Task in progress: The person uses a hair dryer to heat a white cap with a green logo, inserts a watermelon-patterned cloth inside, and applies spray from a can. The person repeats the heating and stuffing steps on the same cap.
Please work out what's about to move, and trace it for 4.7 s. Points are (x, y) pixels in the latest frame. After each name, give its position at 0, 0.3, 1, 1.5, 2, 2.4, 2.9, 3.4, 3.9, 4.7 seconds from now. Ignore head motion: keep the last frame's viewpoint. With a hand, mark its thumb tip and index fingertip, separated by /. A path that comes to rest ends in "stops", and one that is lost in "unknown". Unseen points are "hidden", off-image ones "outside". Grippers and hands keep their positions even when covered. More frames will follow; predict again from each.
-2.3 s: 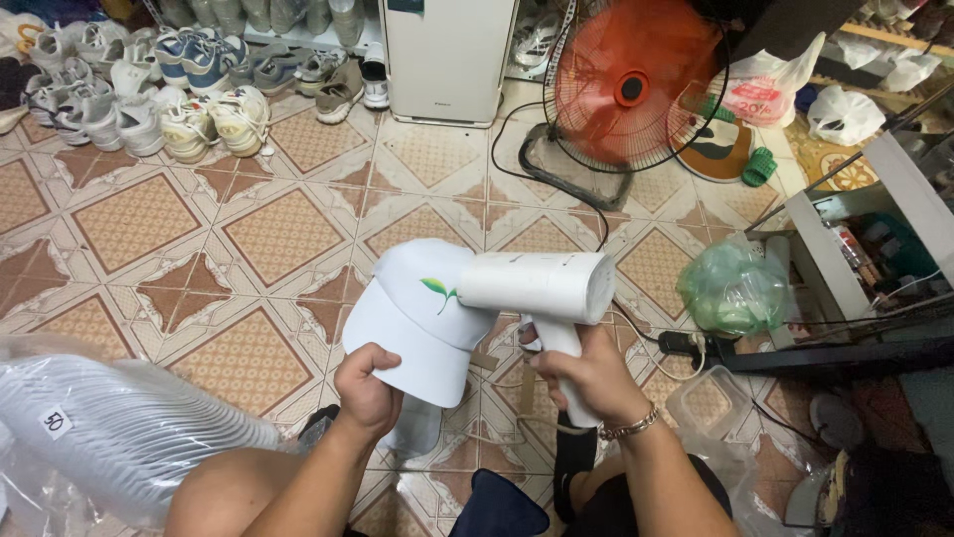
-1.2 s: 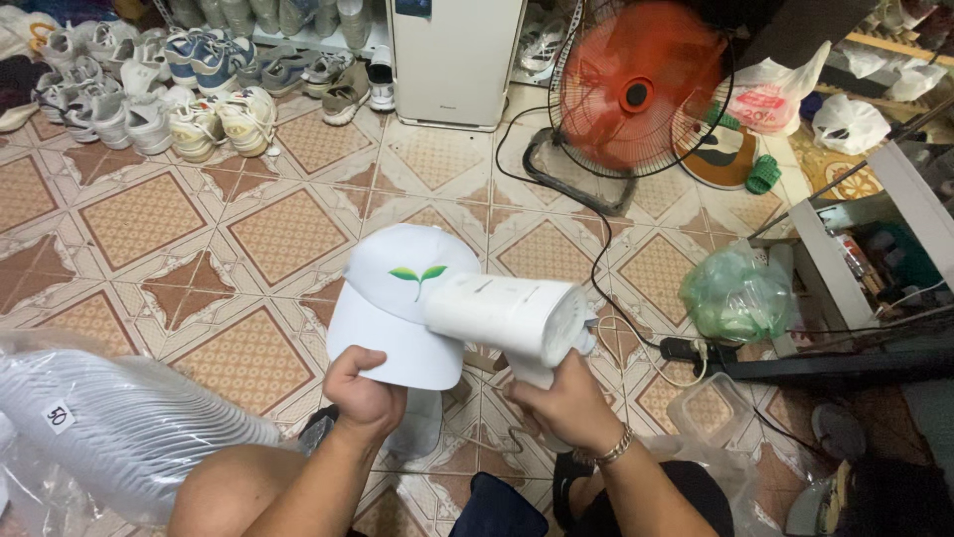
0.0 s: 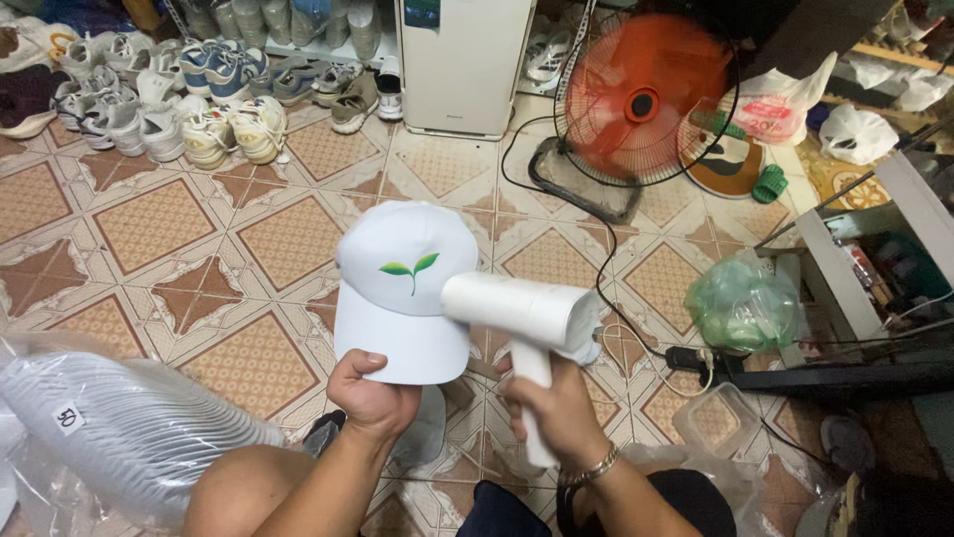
white cap with green leaf logo: (404, 291) (404, 287) (403, 288) (404, 291) (409, 297) (406, 296) (400, 291) (458, 337) (463, 319) (406, 297)
white handheld dryer: (525, 324) (512, 332) (507, 331) (527, 313) (523, 320) (519, 326) (536, 316) (612, 284) (588, 283) (527, 325)
left hand: (373, 358)/(389, 300) (379, 360)/(396, 303) (382, 358)/(397, 306) (384, 359)/(399, 310) (390, 360)/(403, 317) (380, 358)/(398, 308) (363, 354)/(385, 296) (311, 313)/(403, 287) (411, 317)/(437, 302) (364, 313)/(392, 303)
right hand: (503, 387)/(502, 368) (492, 393)/(494, 373) (491, 391)/(494, 369) (499, 379)/(501, 369) (503, 381)/(507, 363) (507, 385)/(511, 357) (520, 379)/(526, 357) (575, 324)/(573, 316) (549, 320)/(550, 313) (508, 366)/(526, 346)

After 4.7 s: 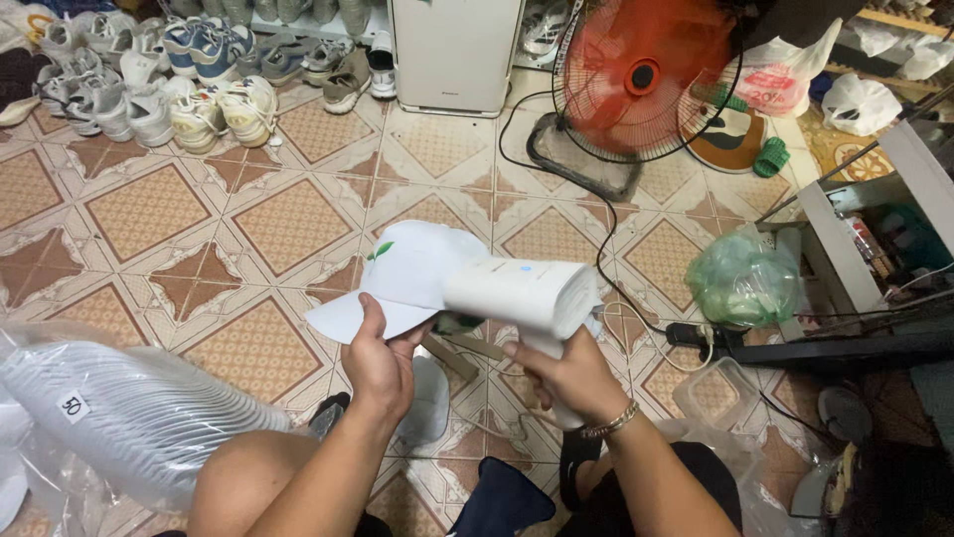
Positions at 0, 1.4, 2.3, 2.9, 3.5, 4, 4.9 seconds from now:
white handheld dryer: (529, 303) (530, 310) (558, 282) (541, 303) (568, 284) (547, 305) (536, 309)
left hand: (362, 294)/(392, 284) (359, 294)/(389, 277) (369, 292)/(395, 273) (374, 293)/(393, 276) (378, 296)/(390, 277) (383, 297)/(390, 279) (397, 301)/(406, 289)
right hand: (511, 345)/(529, 325) (521, 357)/(530, 333) (532, 337)/(541, 325) (529, 349)/(537, 334) (551, 338)/(559, 321) (536, 355)/(544, 340) (527, 359)/(533, 334)

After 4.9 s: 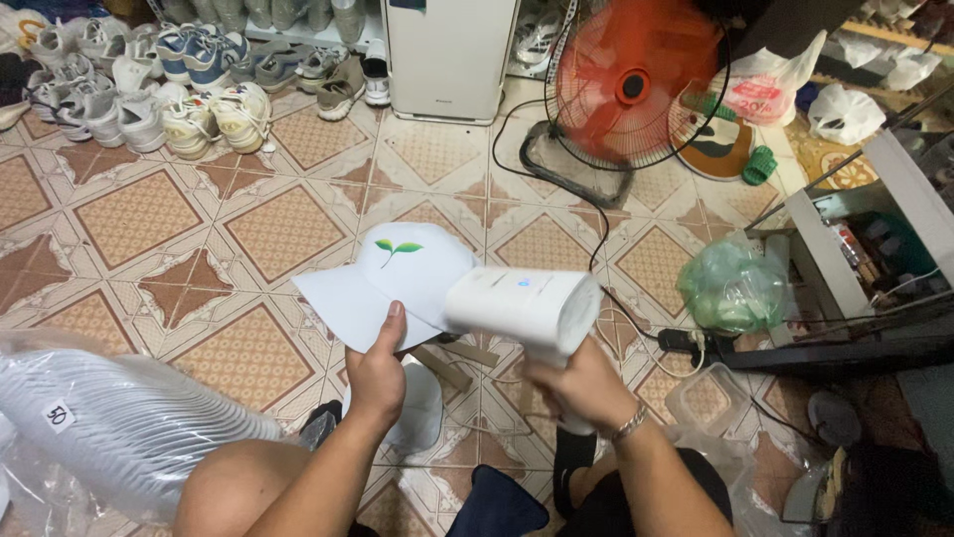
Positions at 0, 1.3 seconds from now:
white cap with green leaf logo: (391, 283) (458, 298)
white handheld dryer: (531, 315) (583, 275)
left hand: (391, 308)/(400, 296) (415, 313)/(451, 299)
right hand: (522, 365)/(528, 340) (542, 308)/(537, 307)

